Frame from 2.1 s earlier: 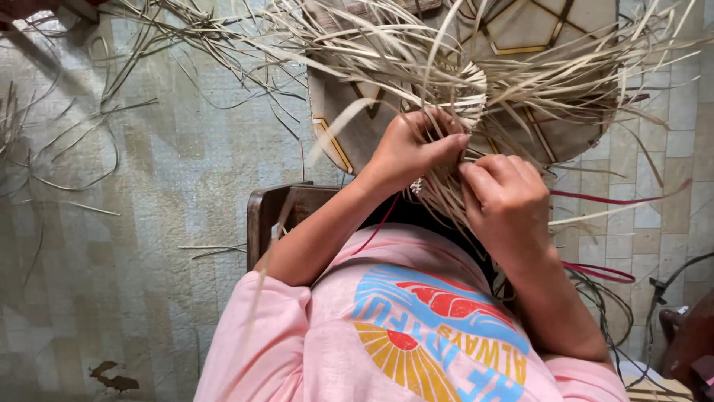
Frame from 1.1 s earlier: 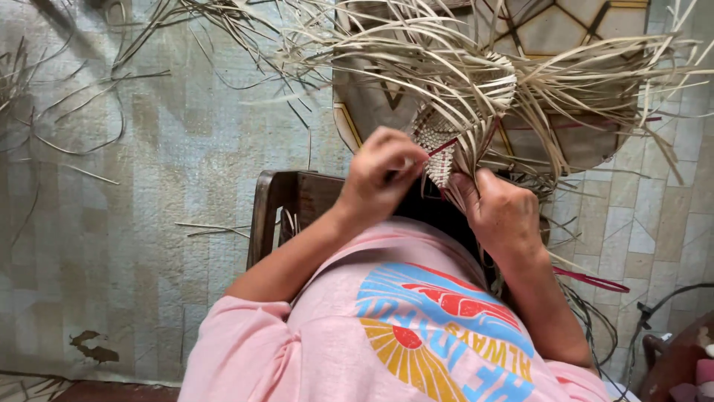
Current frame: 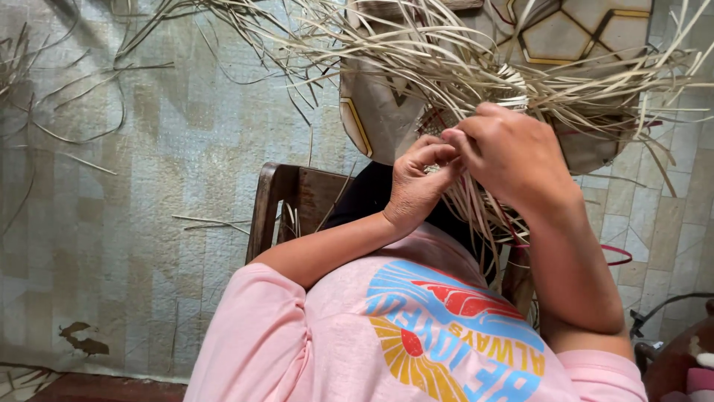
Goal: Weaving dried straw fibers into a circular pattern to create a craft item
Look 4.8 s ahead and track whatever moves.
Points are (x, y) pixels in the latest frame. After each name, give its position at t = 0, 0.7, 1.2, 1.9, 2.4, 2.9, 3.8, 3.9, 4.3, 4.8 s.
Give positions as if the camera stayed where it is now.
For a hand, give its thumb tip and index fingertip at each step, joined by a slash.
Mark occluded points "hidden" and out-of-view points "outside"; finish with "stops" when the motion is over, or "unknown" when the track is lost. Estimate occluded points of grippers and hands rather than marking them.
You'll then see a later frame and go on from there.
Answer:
woven straw craft piece with loose strands: (474, 112) (476, 117) (480, 118) (478, 117) (492, 112) (465, 120) (462, 128) (461, 129) (468, 128) (479, 124)
left hand: (464, 160)/(462, 155) (464, 149)/(464, 144) (462, 153)/(458, 161) (489, 142)/(481, 139) (492, 142)/(510, 85) (432, 107)/(438, 103) (379, 73)/(395, 64) (303, 48)/(315, 46) (344, 115)/(352, 99) (470, 155)/(470, 157)
right hand: (454, 132)/(459, 139) (468, 179)/(471, 174) (649, 161)/outside (498, 150)/(494, 135) (425, 160)/(426, 168) (491, 135)/(488, 128) (501, 133)/(500, 130) (502, 133)/(503, 131) (499, 143)/(494, 137) (500, 161)/(507, 143)

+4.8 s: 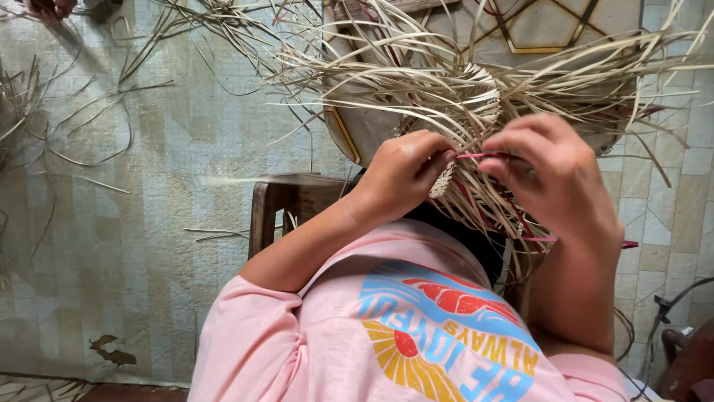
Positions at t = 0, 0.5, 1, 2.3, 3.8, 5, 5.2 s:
woven straw craft piece with loose strands: (457, 123) (462, 124) (462, 123) (449, 124) (444, 117) stops
left hand: (452, 156)/(453, 157) (460, 166)/(457, 168) (456, 164)/(457, 153) (455, 163)/(459, 157) (461, 168)/(456, 158) (452, 151)/(448, 153) (448, 147)/(447, 141)
right hand: (481, 160)/(487, 141) (469, 201)/(467, 180) (477, 212)/(472, 201) (466, 160)/(466, 165) (460, 146)/(460, 148) (467, 169)/(472, 165) (470, 150)/(480, 148)

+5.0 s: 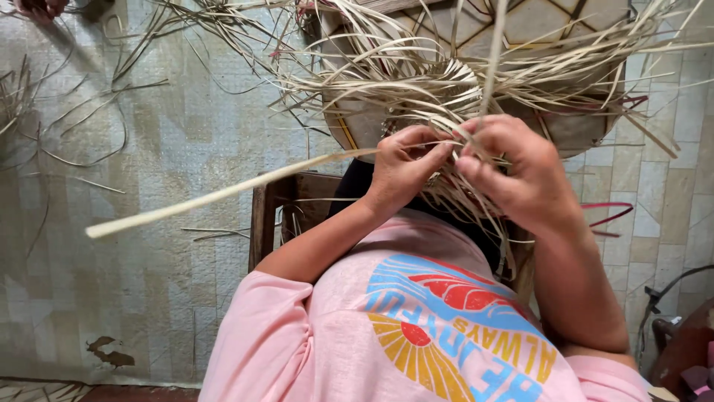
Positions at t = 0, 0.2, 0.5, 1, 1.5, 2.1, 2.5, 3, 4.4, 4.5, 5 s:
left hand: (451, 144)/(447, 146) (447, 140)/(446, 134) (451, 142)/(448, 138) (450, 145)/(449, 141) (456, 150)/(435, 160) (458, 154)/(456, 150) (458, 139)/(451, 146) (463, 132)/(459, 128) (463, 148)/(460, 141) (462, 147)/(460, 137) (465, 151)/(457, 156)
right hand: (467, 160)/(472, 156) (469, 142)/(478, 140) (455, 152)/(465, 143) (460, 156)/(461, 158) (454, 152)/(452, 141) (449, 135)/(462, 129) (486, 172)/(494, 160) (480, 142)/(490, 134) (453, 129)/(456, 119) (455, 131)/(478, 125) (449, 120)/(476, 117)

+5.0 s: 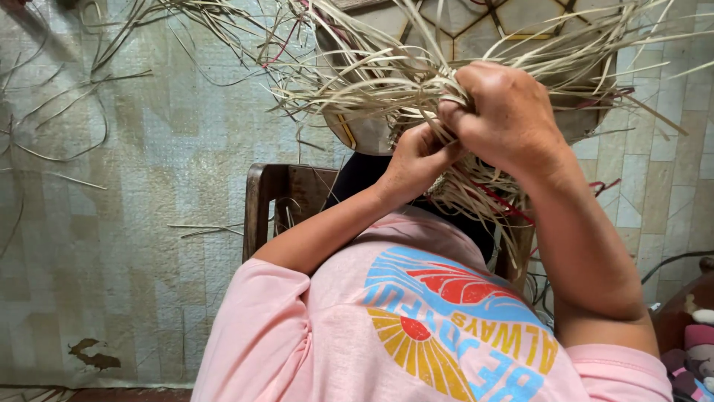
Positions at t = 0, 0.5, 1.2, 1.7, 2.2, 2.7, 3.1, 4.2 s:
woven straw craft piece with loose strands: (435, 112) (451, 109) (468, 66) (456, 60) (458, 44) (457, 47) (460, 51) (463, 54)
left hand: (464, 142)/(456, 147) (465, 115)/(463, 116) (475, 64)/(479, 51) (459, 62)/(461, 54) (456, 48)/(452, 59) (466, 52)/(472, 48) (467, 62)/(473, 58) (472, 67)/(477, 62)
right hand: (450, 110)/(476, 107) (488, 136)/(497, 125) (477, 113)/(467, 109) (458, 102)/(464, 98) (476, 89)/(480, 86) (472, 66)/(471, 87) (480, 82)/(483, 82) (497, 101)/(493, 87)

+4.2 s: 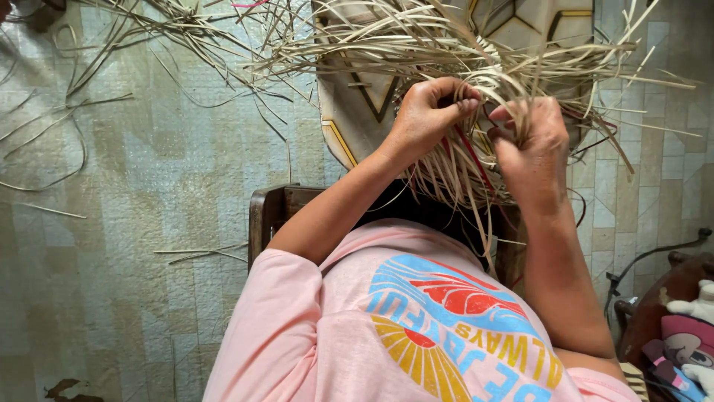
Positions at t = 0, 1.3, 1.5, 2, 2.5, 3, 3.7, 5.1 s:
woven straw craft piece with loose strands: (466, 89) (462, 103) (462, 106) (459, 111) (459, 109) (450, 108) (441, 122) (448, 94)
left hand: (475, 102)/(480, 96) (484, 132)/(481, 123) (482, 126)/(477, 126) (488, 136)/(481, 132) (472, 122)/(470, 120) (461, 115)/(466, 118) (459, 142)/(458, 138) (462, 110)/(462, 110)
right hand: (498, 131)/(496, 119) (487, 107)/(486, 112) (487, 109)/(481, 114) (477, 111)/(485, 106) (476, 92)/(491, 91) (503, 107)/(524, 99) (456, 111)/(462, 110) (463, 139)/(469, 129)

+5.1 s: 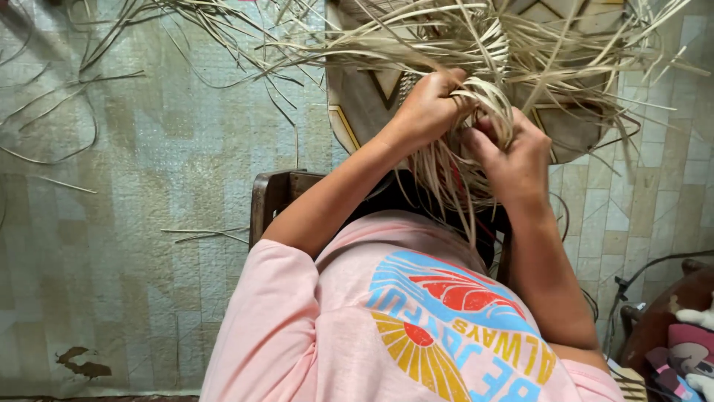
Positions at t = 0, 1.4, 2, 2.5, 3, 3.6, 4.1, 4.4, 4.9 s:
woven straw craft piece with loose strands: (463, 84) (467, 90) (458, 88) (456, 87) (447, 92) (441, 107) (443, 101) (448, 93) (439, 93)
left hand: (477, 101)/(477, 101) (494, 109)/(488, 110) (480, 44)/(480, 58) (332, 24)/(338, 18) (458, 133)/(452, 132) (443, 139)/(432, 145) (459, 152)/(450, 137) (467, 130)/(465, 127) (462, 138)/(459, 137)
right hand: (475, 132)/(483, 122) (536, 132)/(598, 63) (479, 178)/(475, 181) (556, 133)/(540, 124) (489, 108)/(471, 76) (480, 116)/(472, 83) (486, 115)/(478, 79) (489, 110)/(512, 52) (449, 109)/(455, 115)

